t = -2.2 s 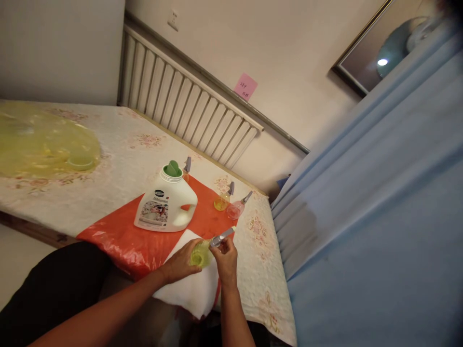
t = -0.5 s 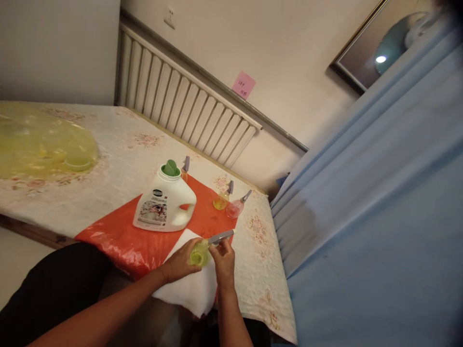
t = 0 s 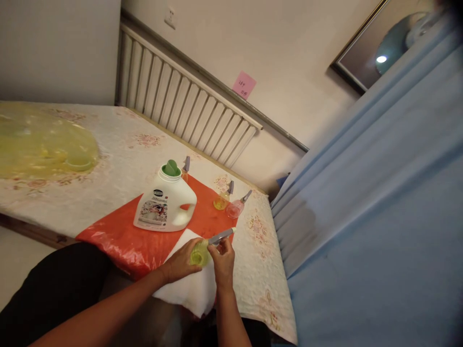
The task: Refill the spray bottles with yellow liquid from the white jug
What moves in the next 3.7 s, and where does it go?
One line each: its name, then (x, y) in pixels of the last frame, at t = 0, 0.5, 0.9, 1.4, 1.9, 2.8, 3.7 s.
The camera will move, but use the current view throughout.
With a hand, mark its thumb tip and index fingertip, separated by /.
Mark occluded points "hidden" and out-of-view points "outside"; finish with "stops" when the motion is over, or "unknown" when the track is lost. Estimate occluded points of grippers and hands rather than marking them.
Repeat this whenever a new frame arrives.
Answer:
yellow spray bottle with grey head: (201, 253) (201, 253) (201, 252) (201, 252) (204, 249) (237, 224) (234, 217)
left hand: (199, 266)/(203, 240) (200, 266)/(203, 240) (199, 267)/(202, 240) (199, 266)/(202, 240) (203, 264)/(204, 239) (191, 259)/(199, 245) (191, 260)/(199, 246)
right hand: (210, 245)/(213, 240) (210, 245)/(213, 240) (210, 246)/(213, 240) (211, 245)/(213, 241) (198, 257)/(209, 243) (235, 223)/(241, 221) (235, 220)/(242, 216)

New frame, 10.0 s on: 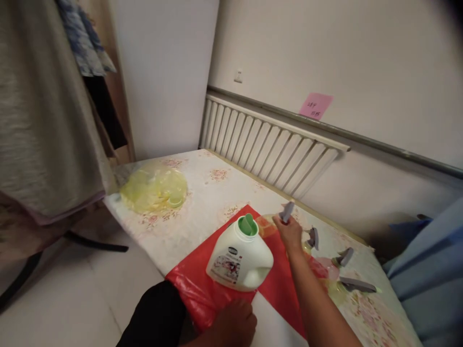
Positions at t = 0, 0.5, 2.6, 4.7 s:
ribbed translucent yellow bottle: (268, 226) hidden outside outside
grey spray head with orange trigger: (287, 212) hidden outside outside
left hand: (251, 328)/(249, 328) (253, 336)/(255, 337) outside outside

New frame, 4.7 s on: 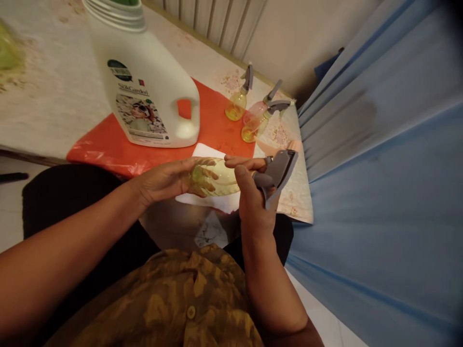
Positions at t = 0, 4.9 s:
ribbed translucent yellow bottle: (217, 177) (197, 151)
grey spray head with orange trigger: (279, 173) (237, 141)
right hand: (239, 166)/(241, 172) (212, 145)/(213, 145)

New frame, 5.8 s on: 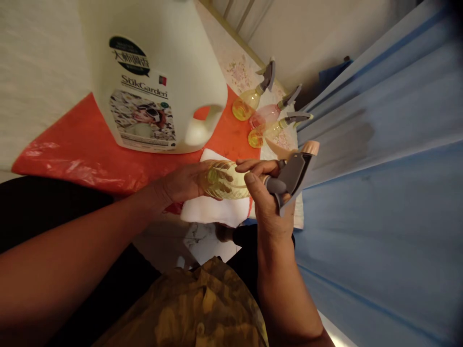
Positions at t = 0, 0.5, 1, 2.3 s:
ribbed translucent yellow bottle: (228, 180) (208, 181) (193, 178) (192, 181)
grey spray head with orange trigger: (292, 176) (272, 175) (256, 162) (256, 151)
left hand: (216, 164)/(232, 167) (199, 158)/(218, 171) (182, 152)/(205, 168) (172, 192)/(205, 169)
right hand: (247, 174)/(252, 179) (220, 175)/(225, 179) (210, 174)/(225, 162) (237, 159)/(248, 147)

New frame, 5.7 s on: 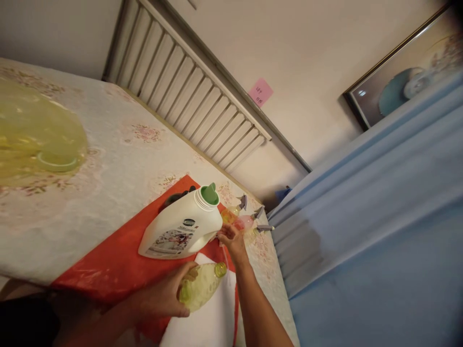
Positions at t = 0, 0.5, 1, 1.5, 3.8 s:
ribbed translucent yellow bottle: (201, 286) (200, 288) (199, 292) (192, 275) (161, 235)
white jug with green spout: (182, 227) (181, 227) (171, 214) (219, 197) (230, 251)
left hand: (183, 313)/(198, 266) (181, 317)/(197, 266) (179, 326)/(197, 273) (177, 304)/(190, 263) (154, 249)/(163, 221)
right hand: (218, 235)/(218, 225) (202, 229)/(201, 219) (196, 217)/(197, 207) (243, 202)/(247, 196) (240, 237)/(245, 234)

